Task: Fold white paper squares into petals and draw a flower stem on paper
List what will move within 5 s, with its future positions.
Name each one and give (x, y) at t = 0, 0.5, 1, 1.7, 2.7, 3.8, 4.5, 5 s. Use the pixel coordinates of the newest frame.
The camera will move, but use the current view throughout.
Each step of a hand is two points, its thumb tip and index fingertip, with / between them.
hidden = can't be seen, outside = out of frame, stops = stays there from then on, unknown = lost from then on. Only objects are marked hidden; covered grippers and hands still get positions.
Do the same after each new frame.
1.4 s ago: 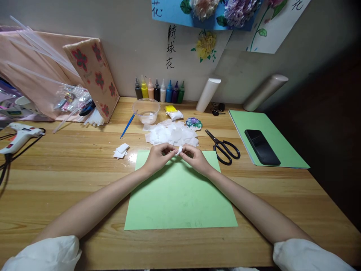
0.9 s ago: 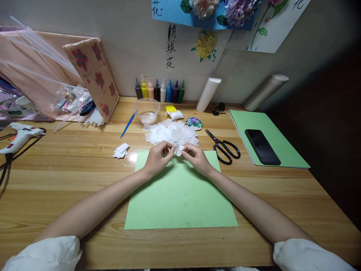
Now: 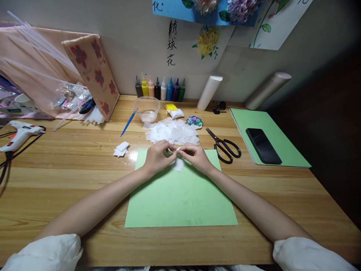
left hand: (177, 152)/(176, 152) (177, 152)/(175, 154) (177, 152)/(175, 155) (177, 152)/(177, 153) (175, 151)/(174, 153) (170, 141)/(169, 137) (167, 140)/(166, 135) (174, 144)/(173, 147)

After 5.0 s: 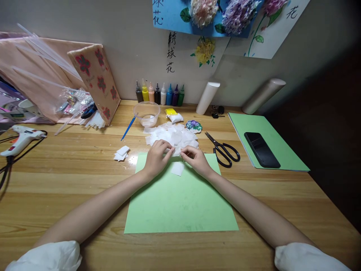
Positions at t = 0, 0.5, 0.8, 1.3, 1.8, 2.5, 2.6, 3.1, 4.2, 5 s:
white paper square: (178, 169) (178, 169) (178, 169) (178, 169) (178, 169) (178, 169) (178, 169) (178, 169) (177, 169) (181, 154)
left hand: (174, 149)/(173, 151) (159, 138)/(159, 140) (174, 150)/(176, 146) (177, 153)/(180, 152) (177, 153)/(180, 152) (177, 153)/(180, 152) (177, 153)/(181, 152) (179, 155)/(182, 152) (156, 141)/(155, 134) (181, 163)/(179, 157)
right hand: (180, 153)/(181, 156) (183, 151)/(184, 154) (181, 153)/(181, 154) (180, 154)/(179, 155) (181, 153)/(179, 155) (180, 154)/(179, 155) (180, 154)/(178, 155) (180, 154)/(179, 156) (182, 171)/(180, 166) (181, 155)/(184, 156)

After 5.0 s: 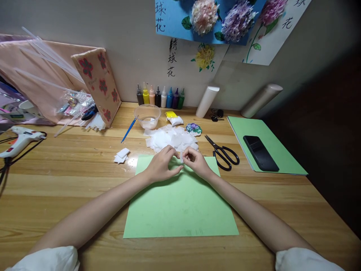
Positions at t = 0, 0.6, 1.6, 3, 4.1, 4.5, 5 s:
left hand: (182, 166)/(179, 160) (179, 162)/(178, 159) (181, 158)/(178, 154) (181, 161)/(178, 156) (176, 158)/(175, 155) (174, 158)/(172, 160) (173, 158)/(172, 161)
right hand: (181, 158)/(184, 159) (182, 159)/(183, 160) (181, 159)/(179, 164) (179, 158)/(181, 162) (180, 156)/(180, 162) (179, 158)/(178, 164) (178, 162)/(177, 163)

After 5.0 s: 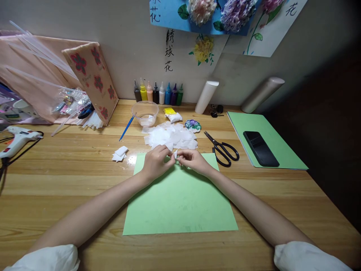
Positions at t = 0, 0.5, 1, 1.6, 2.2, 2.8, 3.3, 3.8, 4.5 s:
white paper square: (175, 155) (177, 154) (175, 150) (178, 153) (177, 154) (176, 147) hidden hidden hidden
white paper square: hidden hidden hidden hidden hidden (120, 152) (121, 154) (121, 155) (150, 138)
left hand: (171, 155)/(170, 158) (177, 158)/(175, 156) (162, 141)/(163, 146) (176, 154)/(176, 153) (177, 156)/(177, 154) (162, 140)/(162, 144) (141, 143)/(139, 141) (120, 152)/(120, 152) (149, 140)/(146, 140)
right hand: (176, 159)/(175, 160) (177, 155)/(177, 159) (178, 154)/(180, 157) (179, 152)/(176, 155) (179, 153)/(176, 156) (181, 150)/(182, 154) (185, 146)/(184, 143) (185, 147)/(184, 147) (182, 150)/(180, 148)

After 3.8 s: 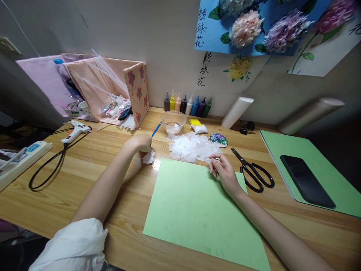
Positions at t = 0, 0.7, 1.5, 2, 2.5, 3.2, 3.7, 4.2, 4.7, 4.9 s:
white paper square: (149, 156) (182, 145) (205, 166) stops
left hand: (148, 153)/(148, 153) (179, 146)/(176, 146) (195, 166)/(194, 167) (204, 169)/(201, 167) (200, 167)/(197, 167) (200, 167)/(198, 169) (202, 169)/(202, 167) (185, 148)/(184, 149) (202, 165)/(203, 163) (202, 165)/(203, 163)
right hand: (212, 159)/(210, 159) (209, 162)/(205, 159) (206, 165)/(206, 172) (206, 164)/(206, 170) (210, 161)/(201, 170) (203, 168)/(199, 171) (204, 166)/(201, 169) stops

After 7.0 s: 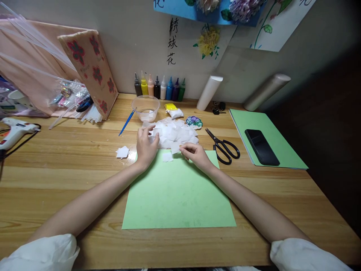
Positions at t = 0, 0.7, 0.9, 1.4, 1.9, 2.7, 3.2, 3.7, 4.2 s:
white paper square: (168, 157) (168, 157) (168, 157) (168, 157) (177, 150) (175, 152) (177, 149) stops
left hand: (159, 134)/(158, 130) (176, 149)/(175, 148) (166, 137)/(166, 139) (154, 135)/(155, 129) (173, 145)/(175, 147) (173, 148)/(170, 152) (176, 150)/(175, 152) stops
right hand: (179, 149)/(180, 154) (180, 150)/(179, 154) (180, 148)/(182, 152) (175, 159)/(173, 157) (180, 149)/(181, 151) (181, 150)/(180, 146) (176, 155)/(175, 155) (179, 149)/(178, 157) (177, 153)/(175, 155)

